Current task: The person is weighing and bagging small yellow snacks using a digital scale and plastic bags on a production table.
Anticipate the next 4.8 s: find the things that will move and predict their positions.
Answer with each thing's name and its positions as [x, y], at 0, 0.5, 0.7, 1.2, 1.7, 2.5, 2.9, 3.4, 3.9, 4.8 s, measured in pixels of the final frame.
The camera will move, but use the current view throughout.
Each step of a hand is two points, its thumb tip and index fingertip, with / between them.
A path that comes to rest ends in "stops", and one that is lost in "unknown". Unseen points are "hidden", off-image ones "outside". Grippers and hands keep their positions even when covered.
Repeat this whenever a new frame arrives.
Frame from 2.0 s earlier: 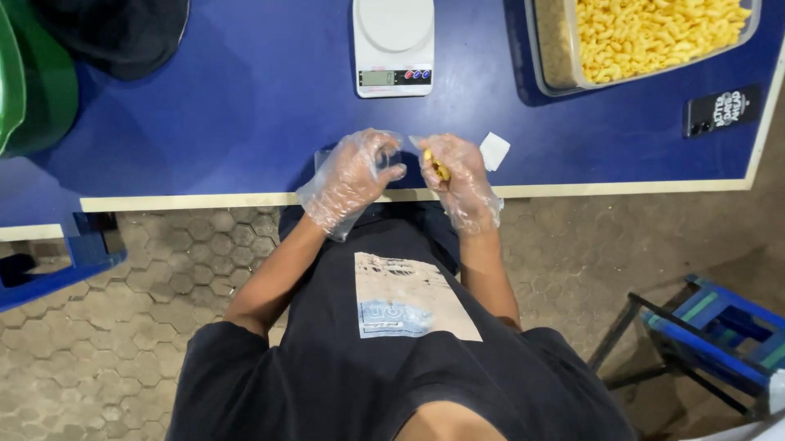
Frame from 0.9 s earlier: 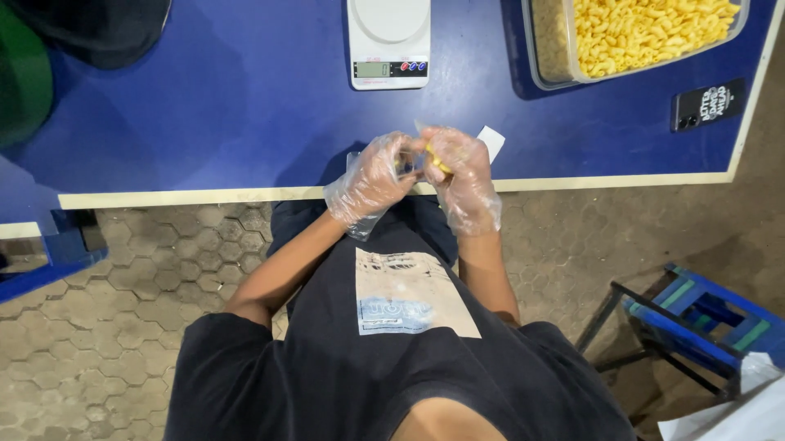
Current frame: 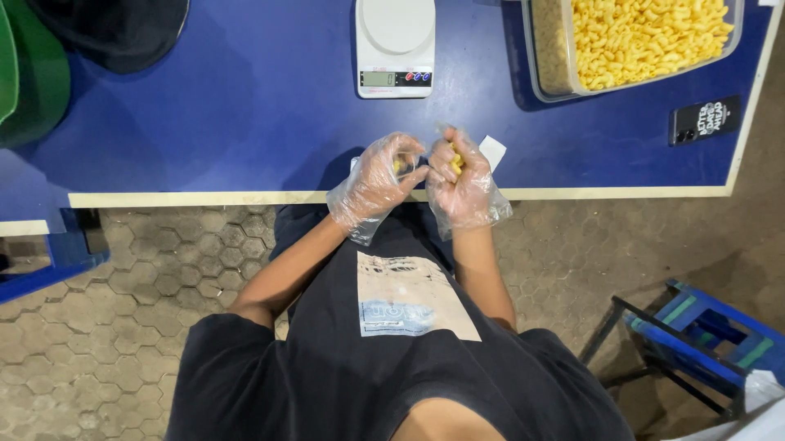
small clear plastic bag: [402, 163] [391, 151] [395, 156] [393, 160] [382, 150] [377, 157] [387, 149] [392, 162] [380, 150] [398, 162]
handful of yellow snacks: [455, 159] [447, 157] [439, 162] [441, 165] [443, 154] [441, 154] [439, 154] [438, 164] [439, 151] [428, 171]
left hand: [435, 169]/[422, 151] [422, 151]/[409, 130] [425, 162]/[416, 139] [428, 165]/[417, 145] [413, 145]/[398, 136] [417, 154]/[392, 155] [416, 146]/[401, 134] [421, 165]/[406, 156] [413, 141]/[393, 143] [427, 169]/[412, 150]
right hand: [456, 134]/[444, 130] [449, 138]/[439, 124] [439, 145]/[432, 132] [442, 140]/[438, 137] [444, 134]/[438, 122] [451, 124]/[436, 125] [441, 135]/[428, 119] [441, 132]/[422, 130] [441, 136]/[433, 115] [425, 147]/[418, 140]

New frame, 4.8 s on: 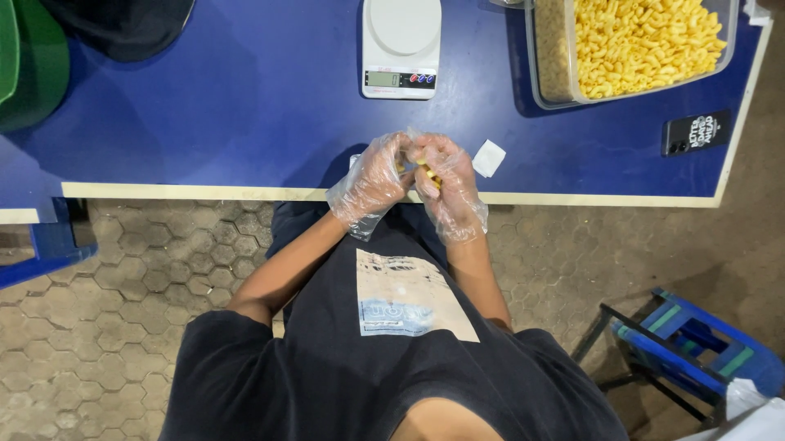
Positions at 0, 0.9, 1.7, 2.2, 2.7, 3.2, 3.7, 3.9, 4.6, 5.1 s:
handful of yellow snacks: [430, 173] [439, 165] [425, 172] [437, 171] [440, 168] [440, 176] [452, 163] [450, 159] [433, 182] [452, 166]
right hand: [428, 149]/[421, 142] [442, 148]/[427, 143] [424, 158]/[421, 146] [435, 158]/[428, 145] [442, 147]/[433, 138] [430, 161]/[428, 146] [464, 149]/[455, 124] [456, 157]/[446, 114] [416, 173]/[415, 132] [449, 142]/[451, 120]

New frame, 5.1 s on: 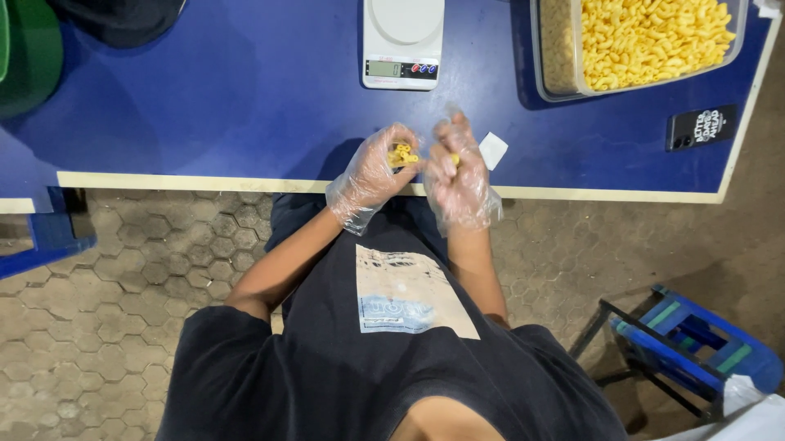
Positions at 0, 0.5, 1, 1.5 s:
handful of yellow snacks: [454, 159] [444, 153] [445, 156] [437, 154]
right hand: [451, 134]/[453, 112] [446, 145]/[440, 123] [447, 133]/[445, 120] [434, 147]/[428, 122]

